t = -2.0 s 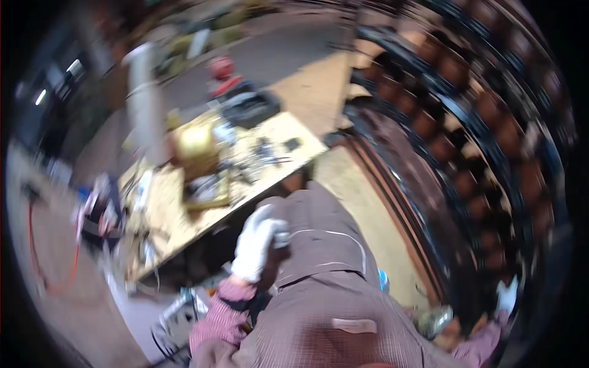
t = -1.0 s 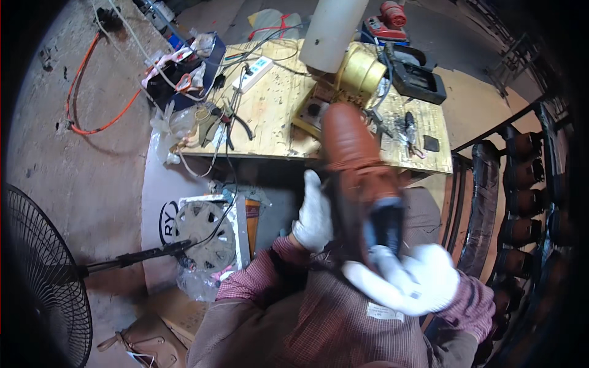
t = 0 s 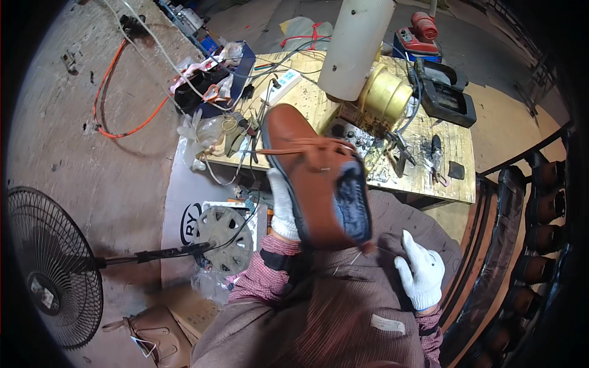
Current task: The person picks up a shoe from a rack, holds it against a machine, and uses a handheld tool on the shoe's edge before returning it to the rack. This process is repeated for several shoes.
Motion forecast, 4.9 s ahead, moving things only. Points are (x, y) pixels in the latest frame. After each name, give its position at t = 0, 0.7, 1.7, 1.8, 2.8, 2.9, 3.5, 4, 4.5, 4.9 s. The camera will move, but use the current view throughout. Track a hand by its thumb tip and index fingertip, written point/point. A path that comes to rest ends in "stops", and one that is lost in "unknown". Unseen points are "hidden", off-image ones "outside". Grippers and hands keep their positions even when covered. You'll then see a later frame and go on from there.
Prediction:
brown leather shoe: (315, 177) (300, 124) (268, 114) (271, 127) outside outside hidden hidden hidden hidden
brown leather shoe: hidden hidden hidden hidden outside outside (454, 363) (454, 276) (330, 175) (316, 158)
left hand: (286, 164)/(305, 157) (279, 116)/(251, 120) (223, 124)/(250, 111) (229, 142)/(258, 124) (458, 260)/(452, 256) (455, 249)/(450, 247) (402, 230)/(408, 226) (358, 209)/(376, 201) (301, 181)/(336, 181) (278, 163)/(315, 149)
right hand: (397, 261)/(406, 235) (406, 277)/(418, 253) (399, 276)/(409, 254) (398, 276)/(410, 252) outside outside outside (421, 342)/(439, 330) (395, 280)/(406, 246) (429, 278)/(441, 261)

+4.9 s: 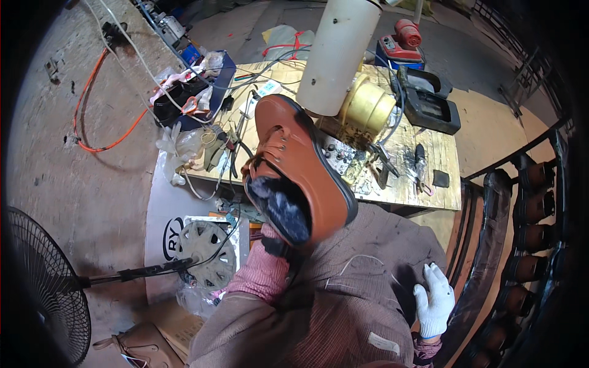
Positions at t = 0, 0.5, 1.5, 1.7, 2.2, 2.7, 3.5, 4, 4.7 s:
brown leather shoe: (296, 171) (341, 200) (331, 196) (325, 203) (317, 185) (292, 149) (281, 127) (285, 186) (302, 213)
left hand: (257, 177)/(295, 162) (299, 198)/(321, 191) (283, 213)/(315, 191) (277, 190)/(307, 181) (274, 163)/(297, 157) (246, 130)/(258, 128) (240, 101)/(239, 114) (241, 179)/(271, 164) (282, 209)/(314, 209)
right hand: (416, 287)/(428, 270) (402, 283)/(411, 265) (327, 297)/(319, 257) (386, 288)/(386, 270) (400, 282)/(405, 272) (396, 282)/(401, 272) (390, 280)/(395, 271) (390, 280)/(396, 268) (370, 297)/(388, 262)

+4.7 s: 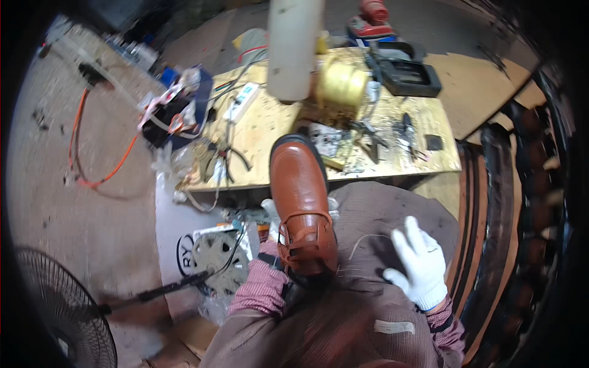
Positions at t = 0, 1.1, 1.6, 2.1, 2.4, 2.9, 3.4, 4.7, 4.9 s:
brown leather shoe: (302, 204) (478, 367) hidden hidden hidden hidden hidden hidden hidden
brown leather shoe: hidden (494, 343) (483, 344) (341, 191) (299, 174) (239, 176) (274, 199) (258, 115) (266, 139)
left hand: (282, 204)/(313, 197) (406, 215)/(413, 204) (389, 218)/(399, 212) (301, 212)/(329, 202) (289, 189)/(306, 183) (260, 168)/(280, 155) (262, 194)/(280, 174) (241, 105)/(219, 125) (244, 132)/(228, 146)
right hand: (385, 273)/(395, 235) (484, 366)/outside (499, 333)/(497, 338) (377, 296)/(388, 275) (392, 250)/(389, 215) (497, 189)/(487, 172) (508, 158)/(505, 136) (407, 207)/(406, 184) (361, 199)/(342, 175)

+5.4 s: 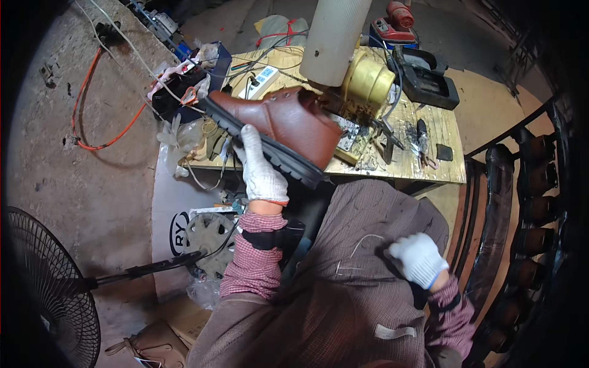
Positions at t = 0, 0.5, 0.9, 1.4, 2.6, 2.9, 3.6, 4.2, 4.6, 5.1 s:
brown leather shoe: (278, 132) (361, 202) (482, 359) (484, 357) hidden hidden hidden hidden hidden hidden
brown leather shoe: (506, 343) (506, 343) (506, 343) (506, 343) (506, 343) (500, 341) (482, 331) (302, 175) (311, 145) (317, 159)
left hand: (244, 128)/(246, 130) (321, 181)/(360, 171) (420, 208)/(426, 211) (381, 179)/(386, 182) (433, 253)/(441, 261) (371, 186)/(392, 193) (353, 212)/(371, 198) (265, 179)/(295, 163) (274, 150)/(291, 137) (265, 156)/(296, 144)
right hand: (396, 260)/(393, 253) (382, 286)/(392, 250) (479, 367)/(484, 361) (488, 352)/(497, 350) (460, 201)/(463, 188) (511, 309)/(514, 301) (488, 318)/(487, 325) (362, 262)/(355, 230) (475, 220)/(463, 189) (475, 164)/(460, 144)

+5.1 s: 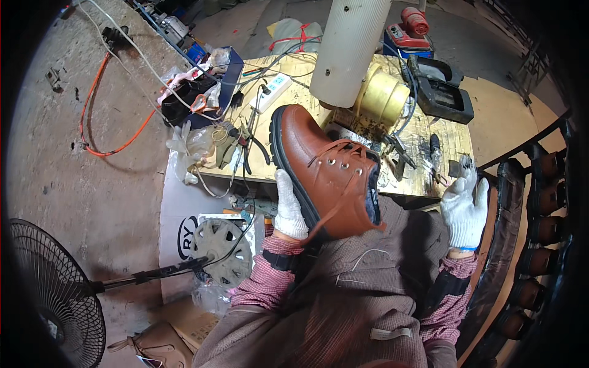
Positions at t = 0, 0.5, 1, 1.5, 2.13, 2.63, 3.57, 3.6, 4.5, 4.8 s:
brown leather shoe: (327, 175) (294, 132) (292, 107) (276, 132) (432, 272) (494, 356) hidden hidden hidden hidden
brown leather shoe: (516, 333) (516, 333) (516, 333) (516, 333) (516, 333) (516, 333) (448, 273) (427, 254) (315, 173) (333, 176)
left hand: (274, 171)/(306, 158) (272, 131)/(251, 118) (261, 86)/(242, 101) (225, 145)/(253, 129) (389, 210)/(393, 203) (384, 198)/(390, 200) (366, 227)/(381, 220) (353, 220)/(375, 212) (272, 181)/(313, 165) (293, 161)/(318, 152)
right hand: (487, 184)/(473, 163) (480, 240)/(469, 224) (439, 235)/(431, 215) (402, 259)/(402, 235) (401, 336)/(419, 319) (492, 355)/(490, 362) (452, 315)/(458, 296) (431, 320)/(443, 293) (436, 272)/(451, 250) (428, 270)/(443, 247)

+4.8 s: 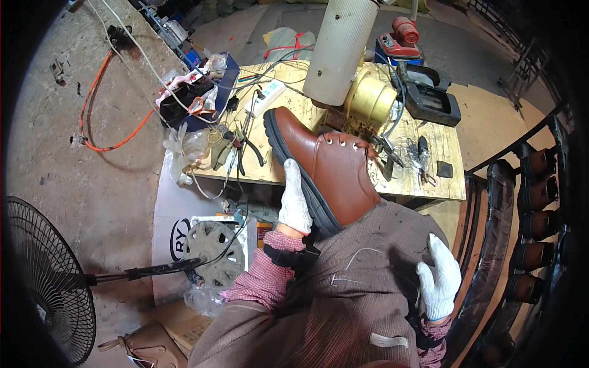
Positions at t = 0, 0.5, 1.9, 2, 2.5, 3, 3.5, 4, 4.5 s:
brown leather shoe: (324, 173) (282, 109) (272, 141) (276, 154) (307, 203) (322, 205) (466, 308) (516, 313) hidden
brown leather shoe: (528, 292) (528, 292) (528, 292) (528, 292) (528, 292) (528, 292) (528, 292) (528, 292) (476, 272)
left hand: (286, 160)/(310, 153) (268, 101)/(237, 114) (232, 157)/(260, 139) (239, 170)/(268, 148) (299, 203)/(316, 196) (289, 197)/(331, 200) (399, 228)/(402, 221) (352, 199)/(364, 193) (367, 227)/(376, 214)
right hand: (420, 265)/(433, 242) (421, 264)/(433, 243) (407, 274)/(410, 262) (404, 270)/(407, 258) (408, 278)/(412, 266) (382, 288)/(380, 256) (445, 341)/(458, 335) (517, 308)/(528, 307) (475, 276)/(480, 281)

